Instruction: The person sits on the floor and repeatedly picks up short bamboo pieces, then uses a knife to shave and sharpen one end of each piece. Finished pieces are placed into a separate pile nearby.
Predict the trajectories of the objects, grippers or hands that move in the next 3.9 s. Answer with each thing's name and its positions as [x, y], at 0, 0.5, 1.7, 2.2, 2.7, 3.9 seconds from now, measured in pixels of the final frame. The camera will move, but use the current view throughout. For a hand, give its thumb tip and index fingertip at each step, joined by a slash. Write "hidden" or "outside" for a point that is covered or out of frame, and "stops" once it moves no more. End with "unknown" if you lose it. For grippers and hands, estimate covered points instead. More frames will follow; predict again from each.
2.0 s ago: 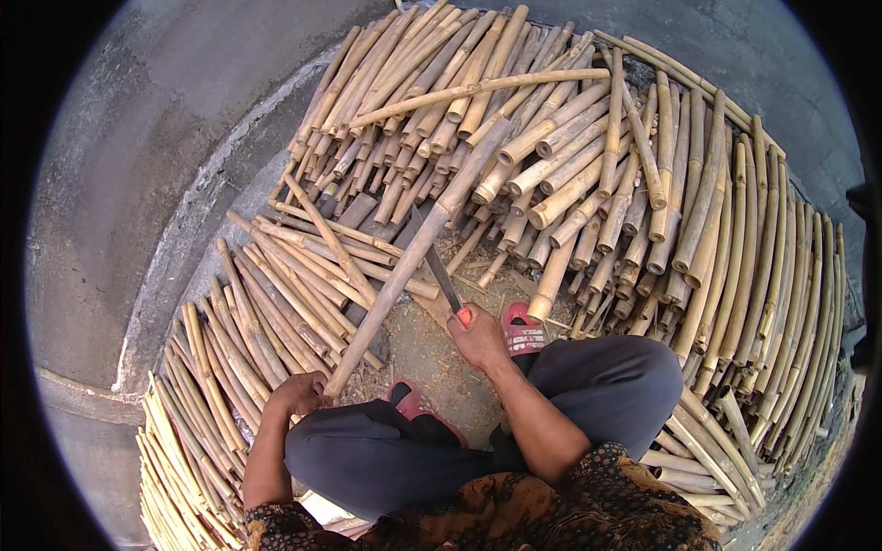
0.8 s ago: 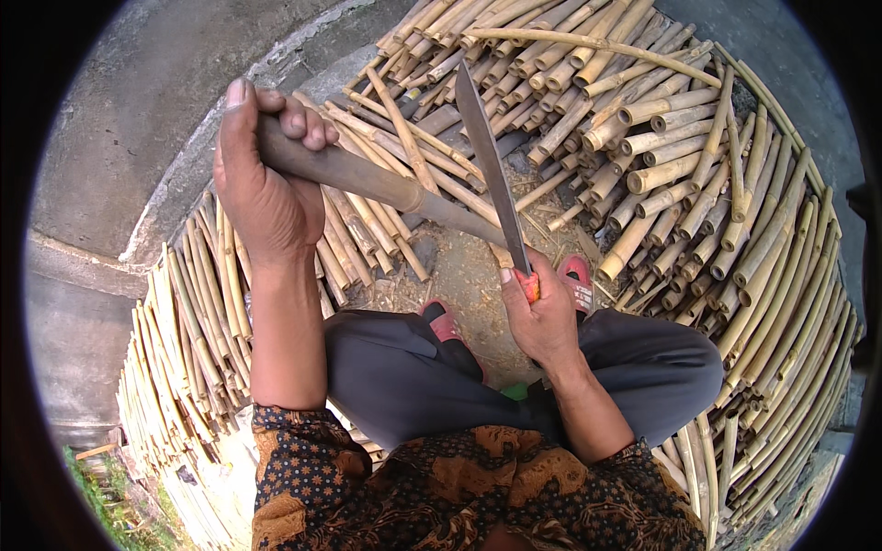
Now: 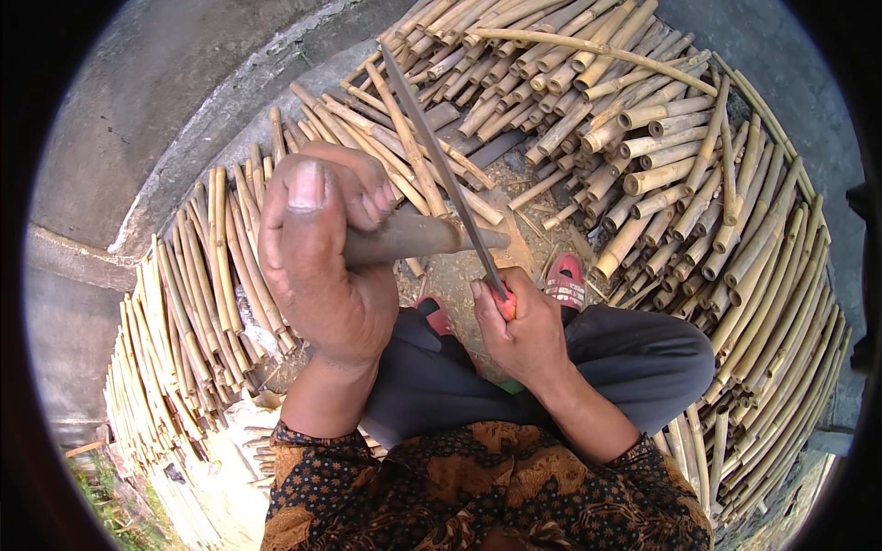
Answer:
long knife with orange handle: [449, 186] [480, 219] [502, 237] [485, 208] [437, 178] [473, 203]
grey-brown bamboo piece: [413, 237] [418, 257] [432, 262] [439, 250] [439, 235] [442, 243]
left hand: [277, 192]/[343, 216] [287, 211]/[355, 244] [242, 209]/[357, 260] [206, 231]/[317, 263] [193, 204]/[328, 281] [202, 218]/[312, 257]
right hand: [474, 288]/[491, 286] [485, 284]/[501, 292] [500, 284]/[511, 294] [493, 286]/[502, 299] [483, 292]/[490, 294] [489, 282]/[504, 289]

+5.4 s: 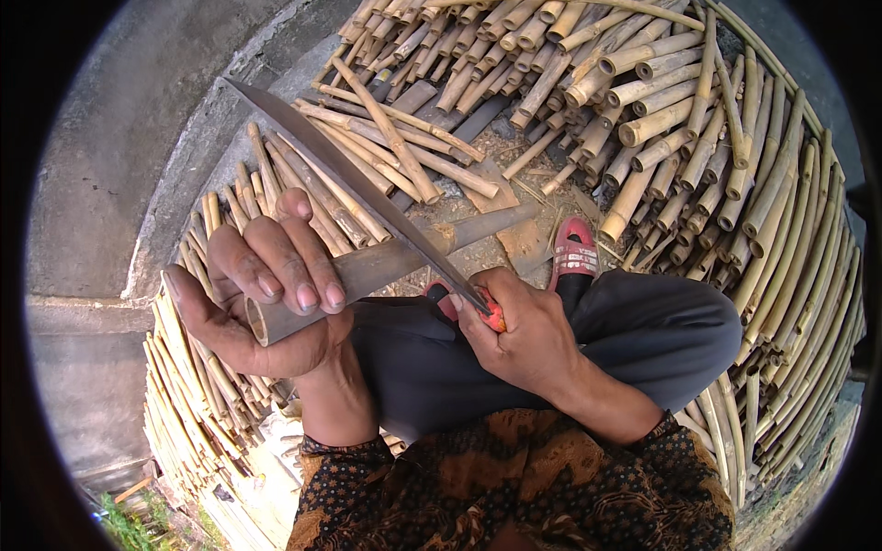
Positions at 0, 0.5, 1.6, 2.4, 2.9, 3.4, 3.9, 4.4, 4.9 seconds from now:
long knife with orange handle: [372, 204] [461, 207] [516, 217] [535, 198] [525, 240] [528, 237] [526, 243] [522, 230] [527, 241]
grey-brown bamboo piece: [400, 256] [401, 238] [368, 151] [390, 129] [378, 139] [367, 146] [358, 161] stops
left hand: [174, 274]/[271, 297] [121, 269]/[196, 275] [212, 64]/[208, 77] [249, 8]/[247, 24] [240, 39]/[237, 53] [223, 74]/[223, 87] [214, 97]/[219, 108] [207, 107]/[213, 117] [208, 102]/[215, 111]
right hand: [459, 302]/[478, 290] [484, 265]/[499, 265] [522, 264]/[532, 267] [534, 265]/[541, 272] [532, 285]/[542, 289] [531, 283]/[540, 293] [529, 283]/[539, 292] [525, 283]/[532, 286] [531, 281]/[540, 288]

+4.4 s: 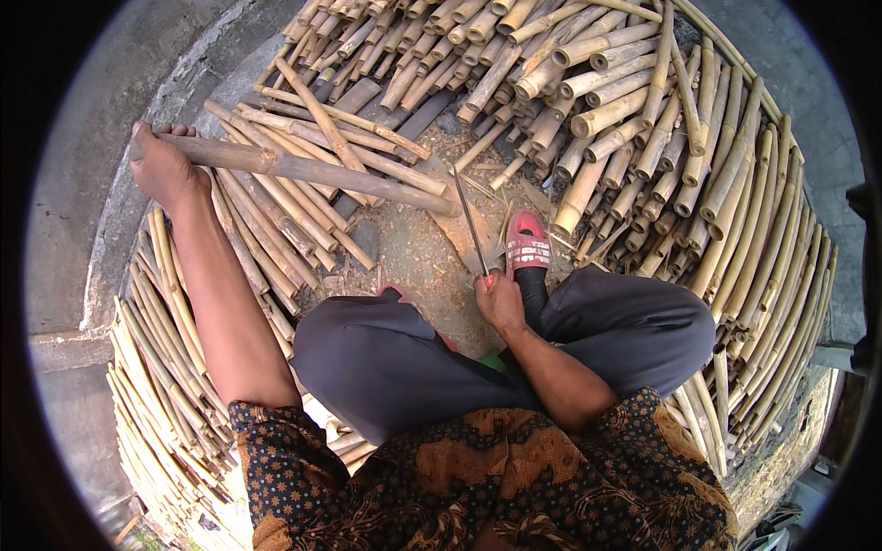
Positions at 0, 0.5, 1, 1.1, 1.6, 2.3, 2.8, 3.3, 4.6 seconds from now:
grey-brown bamboo piece: [300, 168] [297, 162] [293, 167] [293, 165] [306, 134] [228, 415] [368, 516] [355, 505] hidden
left hand: [146, 119]/[152, 130] [146, 114]/[154, 123] [148, 116]/[155, 126] [150, 115]/[157, 127] [232, 97]/[234, 80] [190, 405]/[201, 405] [355, 511]/[360, 525] [332, 478]/[321, 490] [421, 134]/[410, 117]
right hand: [479, 281]/[486, 283] [485, 278]/[493, 285] [478, 277]/[485, 280] [480, 277]/[491, 286] [482, 279]/[490, 289] [494, 280]/[506, 276] [503, 264]/[514, 267] [496, 259]/[509, 264] [463, 277]/[475, 277]

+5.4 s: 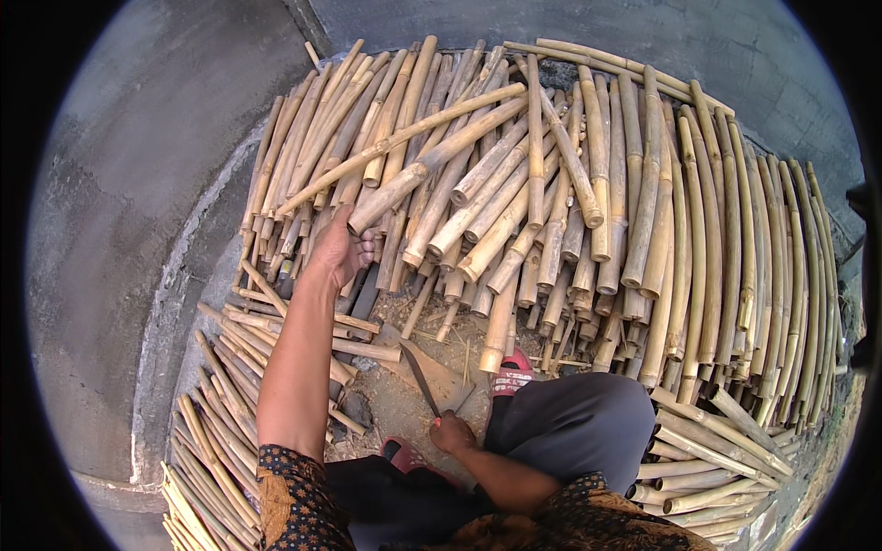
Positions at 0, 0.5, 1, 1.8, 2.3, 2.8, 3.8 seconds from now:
long knife with orange handle: [422, 383] [423, 378] [428, 375] [391, 356] [316, 352] [233, 419] [252, 424]
pale tan bamboo piece: [436, 160] [407, 182] [293, 287] [254, 411] [264, 410] [287, 427] [297, 438]
left hand: [350, 202]/[376, 222] [310, 266]/[307, 251] [142, 386]/[158, 366] [129, 425]/[142, 421] [139, 453]/[145, 434] [169, 497]/[175, 473] [189, 513]/[183, 494]
right hand: [435, 423]/[445, 421] [443, 419]/[455, 414] [438, 417]/[448, 422] [403, 393]/[408, 402] [367, 428]/[375, 422] [319, 496]/[327, 482] [321, 500]/[336, 487]

